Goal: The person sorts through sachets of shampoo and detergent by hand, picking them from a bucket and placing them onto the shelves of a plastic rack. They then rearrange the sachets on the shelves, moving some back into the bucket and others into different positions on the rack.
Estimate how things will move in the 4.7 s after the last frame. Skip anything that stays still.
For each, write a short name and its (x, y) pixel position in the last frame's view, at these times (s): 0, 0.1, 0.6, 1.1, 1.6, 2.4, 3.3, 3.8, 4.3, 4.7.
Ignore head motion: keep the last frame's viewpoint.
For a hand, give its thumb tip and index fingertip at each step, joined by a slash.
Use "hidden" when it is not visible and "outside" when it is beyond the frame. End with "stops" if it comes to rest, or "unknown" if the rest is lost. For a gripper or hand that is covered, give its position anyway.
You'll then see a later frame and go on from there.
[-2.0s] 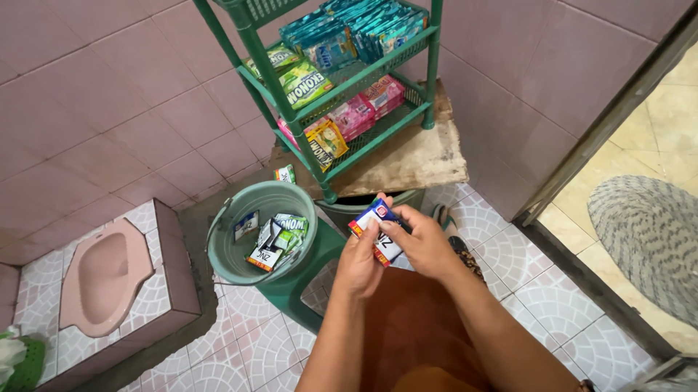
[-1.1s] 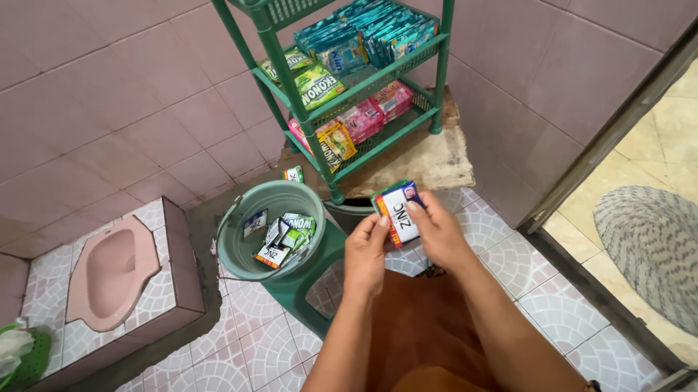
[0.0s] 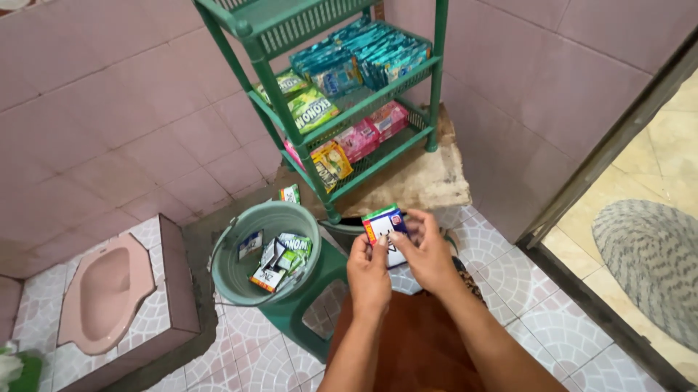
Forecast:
bunch of blue and green ZINC sachets: (386, 232) (389, 233) (400, 225) (383, 55) outside outside outside outside outside outside
left hand: (383, 239)/(386, 235) (383, 239)/(385, 237) (390, 227)/(391, 208) (364, 83)/(362, 72) outside (297, 5)/(287, 3) (294, 19)/(289, 26) (297, 15)/(288, 19) (295, 11)/(285, 18) (300, 16)/(288, 21)
right hand: (396, 235)/(403, 219) (393, 237)/(392, 226) (411, 228)/(409, 218) (403, 99)/(393, 90) outside outside outside outside outside (322, 16)/(313, 23)

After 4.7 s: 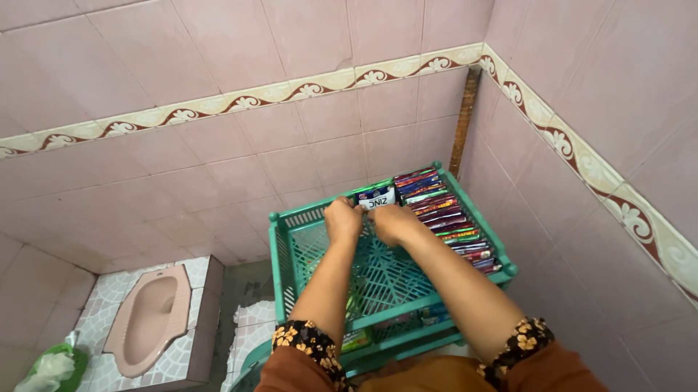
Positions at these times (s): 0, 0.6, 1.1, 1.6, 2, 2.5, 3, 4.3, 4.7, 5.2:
left hand: (363, 207)/(351, 206) (366, 203)/(358, 200) (332, 269)/(337, 274) (255, 389)/outside outside outside outside outside outside outside
right hand: (379, 228)/(370, 224) (374, 224)/(370, 217) (336, 286)/(338, 281) outside outside outside outside outside outside outside

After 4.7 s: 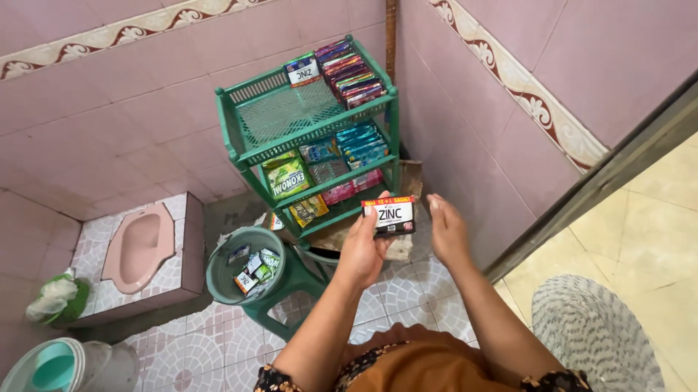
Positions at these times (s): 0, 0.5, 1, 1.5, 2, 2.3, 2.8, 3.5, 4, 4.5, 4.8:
black and white ZINC sachet: (389, 216) (396, 229) (400, 229) (332, 148) (307, 72) (311, 71) (313, 68) (315, 65) (311, 60) (303, 69) (303, 69)
left hand: (369, 209)/(388, 195) (378, 214)/(389, 225) (385, 224)/(375, 202) (314, 153)/(315, 147) (291, 78)/(291, 72) (297, 76)/(297, 71) (299, 70)/(292, 70) (302, 66)/(294, 69) (301, 68)/(291, 69) (324, 122)/(326, 124) (326, 191)/(329, 197)
right hand: (436, 205)/(429, 199) (407, 213)/(409, 218) (412, 213)/(413, 213) (362, 153)/(363, 138) (316, 87)/(316, 78) (314, 103)/(318, 91) (311, 99)/(314, 87) (312, 98)/(314, 89) (310, 98)/(311, 87) (333, 135)/(332, 128) (334, 202)/(333, 196)

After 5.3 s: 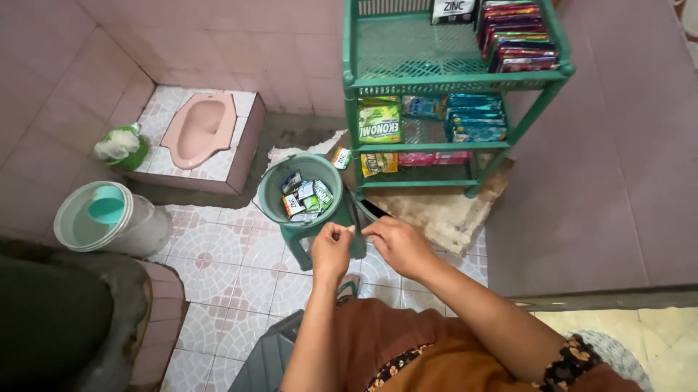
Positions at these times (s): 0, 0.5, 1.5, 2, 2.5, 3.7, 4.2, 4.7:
blue and white ZINC sachet: (305, 191) (305, 191) (310, 182) (349, 187) (421, 208) (491, 208) (497, 189) (477, 77)
left hand: (351, 227)/(345, 239) (322, 221)/(318, 210) (321, 201)/(318, 192) (343, 187)/(333, 176) (412, 198)/(411, 197) (466, 185)/(471, 190) (466, 175)/(461, 178) (448, 74)/(442, 75)
right hand: (370, 237)/(366, 231) (335, 216)/(330, 205) (332, 206)/(331, 199) (362, 186)/(373, 173) (426, 199)/(426, 202) (511, 197)/(514, 170) (515, 181)/(516, 176) (496, 88)/(506, 77)

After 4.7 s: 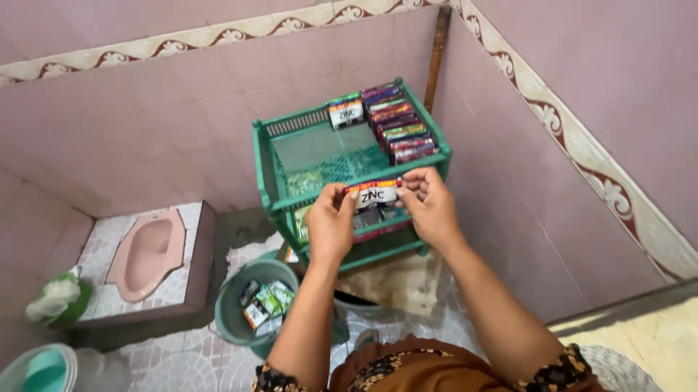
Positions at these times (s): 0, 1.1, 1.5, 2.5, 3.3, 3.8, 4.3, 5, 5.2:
blue and white ZINC sachet: (375, 195) (360, 115) stops
left hand: (353, 193)/(349, 193) (351, 125)/(346, 124) (350, 124)/(344, 125) (356, 137)/(349, 138) (353, 132)/(346, 131) (345, 161)/(348, 154) (343, 278)/(340, 261) (292, 341)/(291, 328) (281, 332)/(276, 319)
right hand: (401, 191)/(407, 180) (357, 150)/(362, 143) (356, 149)/(361, 143) (365, 151)/(362, 136) (362, 149)/(361, 136) (356, 177)/(352, 154) (355, 290)/(344, 263) (304, 349)/(293, 329) (290, 335)/(281, 319)

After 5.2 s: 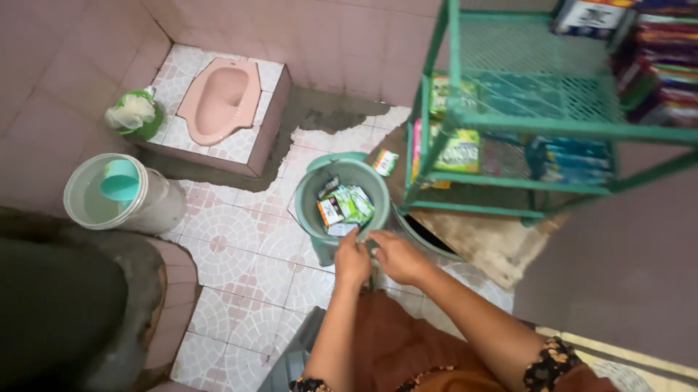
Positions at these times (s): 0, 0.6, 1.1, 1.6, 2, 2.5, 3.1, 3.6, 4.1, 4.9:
black and white ZINC sachet: (329, 211) (325, 218) (338, 205) (437, 214) (554, 242) (651, 287) (647, 297) outside (685, 310) outside
left hand: (361, 242)/(356, 227) (346, 224)/(340, 221) (346, 215)/(342, 218) (430, 219)/(422, 198) (540, 229)/(544, 230) (640, 266)/(647, 272) (649, 280)/(644, 284) outside outside/(685, 273) outside
right hand: (377, 251)/(369, 232) (359, 226)/(356, 218) (371, 221)/(369, 211) (450, 209)/(449, 203) (568, 233)/(560, 231) (657, 271)/(656, 264) (693, 278)/(677, 279) outside/(690, 317) (684, 295)/(672, 281) (634, 32)/(650, 5)

